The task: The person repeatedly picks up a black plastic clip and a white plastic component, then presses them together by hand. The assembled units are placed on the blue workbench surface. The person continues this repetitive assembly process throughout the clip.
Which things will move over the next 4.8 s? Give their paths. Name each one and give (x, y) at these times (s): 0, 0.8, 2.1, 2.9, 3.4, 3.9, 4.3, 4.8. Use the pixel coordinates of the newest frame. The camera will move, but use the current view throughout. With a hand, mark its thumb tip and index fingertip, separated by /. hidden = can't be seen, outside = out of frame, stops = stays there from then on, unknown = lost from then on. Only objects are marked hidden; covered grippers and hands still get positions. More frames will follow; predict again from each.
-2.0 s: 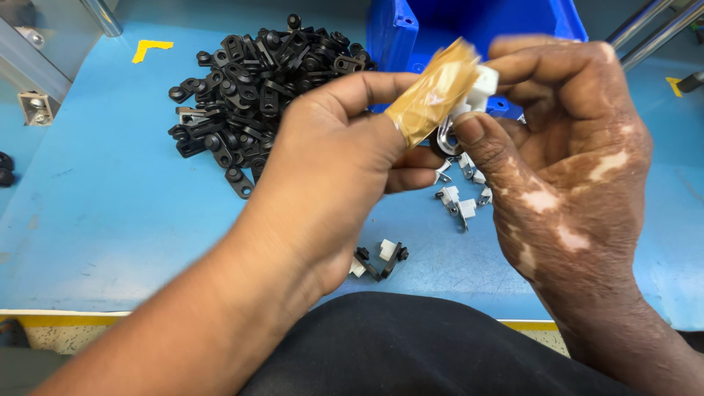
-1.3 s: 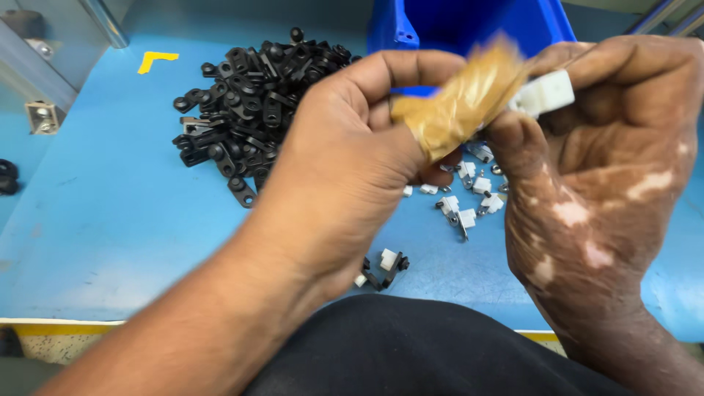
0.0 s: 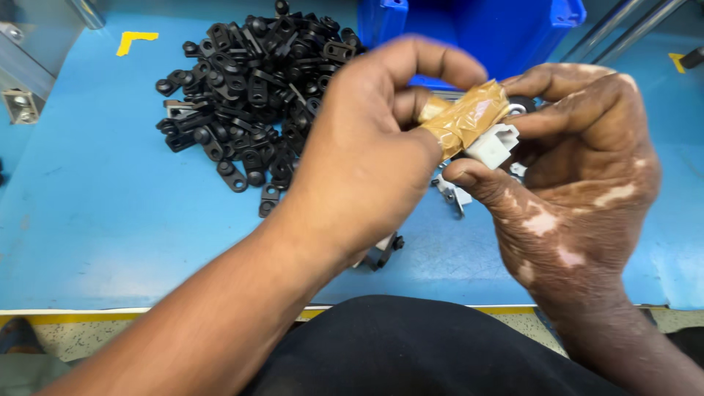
white plastic component with metal tab: (494, 144) (414, 242) stops
black plastic clip: (520, 106) (423, 236) stops
white plastic component with metal tab: (463, 197) (462, 193) (449, 91) (494, 59) (507, 45) (534, 60) (568, 85) (500, 111)
black plastic clip: hidden hidden (424, 96) (436, 119) (452, 101) (464, 83) (474, 81) (486, 78)
left hand: (460, 125)/(489, 66) (365, 151)/(367, 143) (401, 96)/(419, 111) (412, 95)/(419, 47) (416, 78)/(426, 12) (422, 62)/outside (481, 46)/outside (445, 88)/(446, 47)
right hand: (457, 165)/(529, 121) (463, 207)/(477, 186) (455, 113)/(457, 67) (461, 95)/(537, 35) (483, 70)/(562, 40) (486, 81)/(537, 54) (511, 67)/(557, 63) (473, 142)/(533, 93)

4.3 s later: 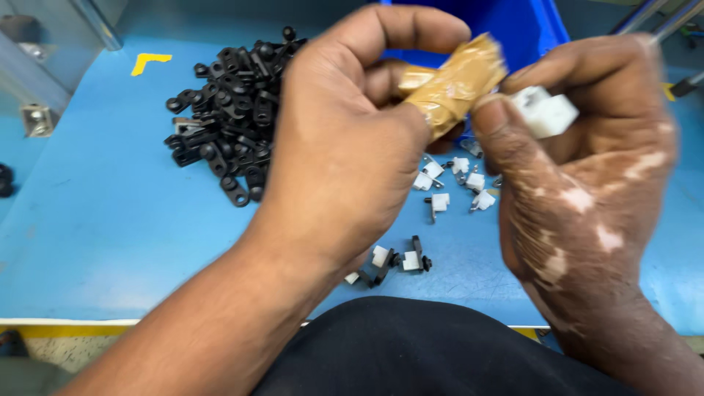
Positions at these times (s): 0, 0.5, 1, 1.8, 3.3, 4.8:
white plastic component with metal tab: (544, 112) (485, 134) (435, 141) (394, 265) stops
black plastic clip: (462, 106) (469, 104) (426, 127) (392, 275) stops
white plastic component with metal tab: (397, 183) (397, 183) (396, 182) (394, 180) (443, 112) (572, 118)
black plastic clip: hidden hidden hidden (349, 135) (436, 154) hidden
left hand: (467, 76)/(474, 3) (437, 112)/(439, 75) (385, 149)/(395, 120) (335, 131)/(348, 119) (422, 139)/(429, 99) (457, 138)/(460, 88)
right hand: (495, 94)/(538, 92) (462, 162)/(517, 119) (427, 174)/(473, 143) (392, 192)/(399, 166) (445, 136)/(445, 104) (521, 107)/(526, 107)

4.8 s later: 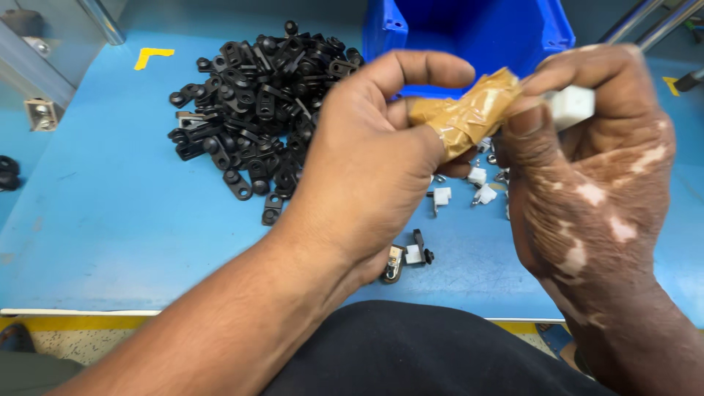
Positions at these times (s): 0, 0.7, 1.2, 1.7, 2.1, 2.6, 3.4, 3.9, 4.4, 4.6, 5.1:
white plastic component with metal tab: (569, 107) (528, 123) (488, 115) (402, 238) stops
black plastic clip: hidden (493, 135) (477, 91) (405, 230) stops
white plastic component with metal tab: (442, 196) (442, 196) (442, 196) (442, 196) (443, 193) (433, 160) (463, 95) (487, 68) (513, 74) (527, 89) (604, 117)
black plastic clip: hidden hidden hidden hidden hidden (390, 174) (430, 96) (462, 104) (467, 98) (465, 123) (530, 87)
left hand: (457, 130)/(460, 80) (543, 56)/outside (426, 132)/(431, 39) (361, 172)/(360, 155) (346, 111)/(342, 94) (378, 161)/(394, 150) (393, 111)/(427, 121) (447, 115)/(458, 47) (446, 78)/(460, 43) (449, 97)/(460, 58) (487, 97)/(475, 21)
right hand: (520, 98)/(525, 98) (495, 127)/(535, 87) (449, 153)/(524, 108) (380, 253)/(382, 222) (435, 215)/(432, 195) (434, 184)/(429, 148) (457, 116)/(476, 86) (486, 93)/(499, 48) (484, 110)/(543, 68) (479, 108)/(557, 64) (532, 93)/(567, 94)

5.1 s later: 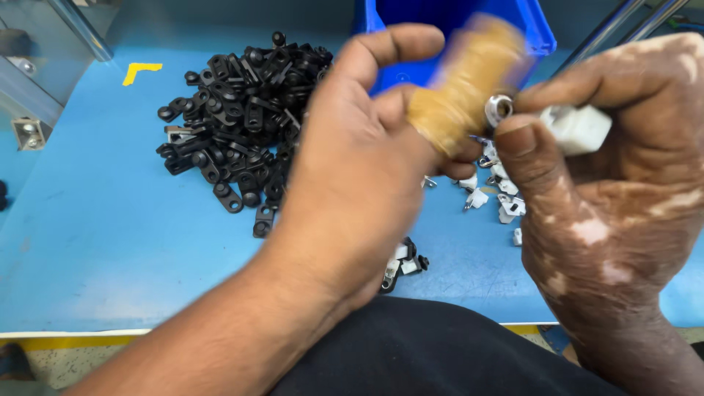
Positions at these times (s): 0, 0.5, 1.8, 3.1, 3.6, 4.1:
white plastic component with metal tab: (574, 128) (493, 146) (500, 181) (431, 253) stops
black plastic clip: (500, 99) (467, 132) (482, 179) (431, 252) stops
white plastic component with metal tab: hidden hidden hidden (440, 133) (429, 131) (447, 94)
black plastic clip: hidden hidden hidden (398, 153) (400, 131) (430, 130)
left hand: (463, 108)/(449, 33) (464, 89)/(471, 43) (440, 210)/(457, 183) (374, 142)/(387, 142) (373, 141)/(402, 151) (409, 125)/(434, 73)
right hand: (507, 102)/(543, 102) (482, 166)/(524, 134) (474, 203)/(501, 171) (436, 150)/(442, 124) (430, 151)/(432, 122) (440, 109)/(441, 88)

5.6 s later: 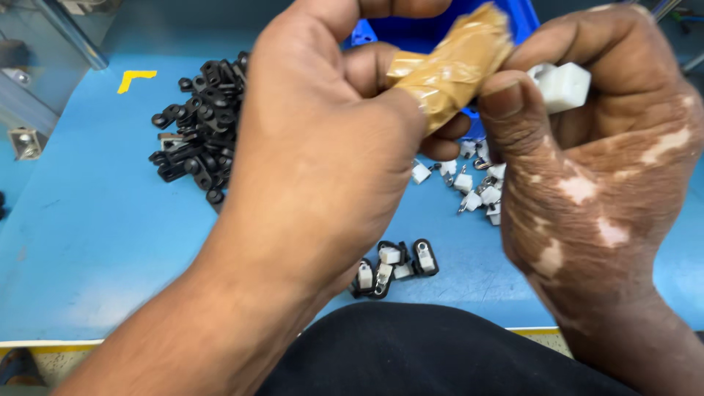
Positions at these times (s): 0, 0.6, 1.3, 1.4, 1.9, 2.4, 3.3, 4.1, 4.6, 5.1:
white plastic component with metal tab: (561, 87) (519, 109) (476, 131) (472, 146) (434, 247) stops
black plastic clip: hidden (473, 129) (461, 118) (453, 146) (439, 246) stops
white plastic component with metal tab: (420, 173) (420, 173) (420, 173) (420, 173) (419, 172) (434, 174) (406, 156) (426, 118) (417, 112) (462, 105)
black plastic clip: hidden hidden hidden hidden (379, 194) (347, 197) (382, 152) (396, 167) (375, 151) (406, 135)
left hand: (466, 59)/(448, 2) (472, 87)/(477, 24) (415, 149)/(423, 98) (386, 158)/(399, 141) (369, 197)/(372, 178) (331, 185)/(336, 167) (356, 163)/(389, 161) (400, 127)/(402, 97) (389, 114)/(400, 60) (399, 106)/(403, 81)
right hand: (508, 75)/(515, 71) (504, 131)/(538, 87) (460, 161)/(516, 128) (448, 172)/(484, 144) (426, 190)/(432, 167) (432, 176)/(425, 169) (414, 173)/(417, 140) (416, 146)/(463, 105) (404, 150)/(468, 105) (427, 110)/(500, 78)

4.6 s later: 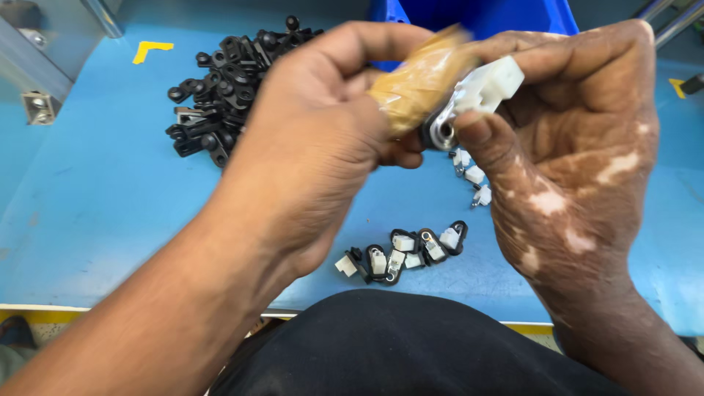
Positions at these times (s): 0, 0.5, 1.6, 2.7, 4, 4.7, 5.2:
white plastic component with metal tab: (488, 87) (545, 79) (539, 114) (356, 243) (356, 243) (356, 243) hidden
black plastic clip: (437, 125) (477, 109) (556, 65) (367, 245) stops
white plastic component with metal tab: (403, 143) (403, 143) (403, 143) (403, 143) (441, 136) (476, 67) (563, 45)
black plastic clip: hidden hidden hidden (384, 146) (420, 154) (436, 106) hidden
left hand: (445, 92)/(459, 38) (452, 85)/(456, 61) (463, 113)/(485, 29) (361, 156)/(372, 136) (388, 145)/(407, 151) (422, 74)/(436, 22) (459, 98)/(451, 46)
right hand: (461, 129)/(527, 87) (492, 88)/(565, 61) (480, 150)/(547, 106) (403, 155)/(415, 131) (437, 151)/(443, 115) (456, 100)/(498, 38) (486, 48)/outside

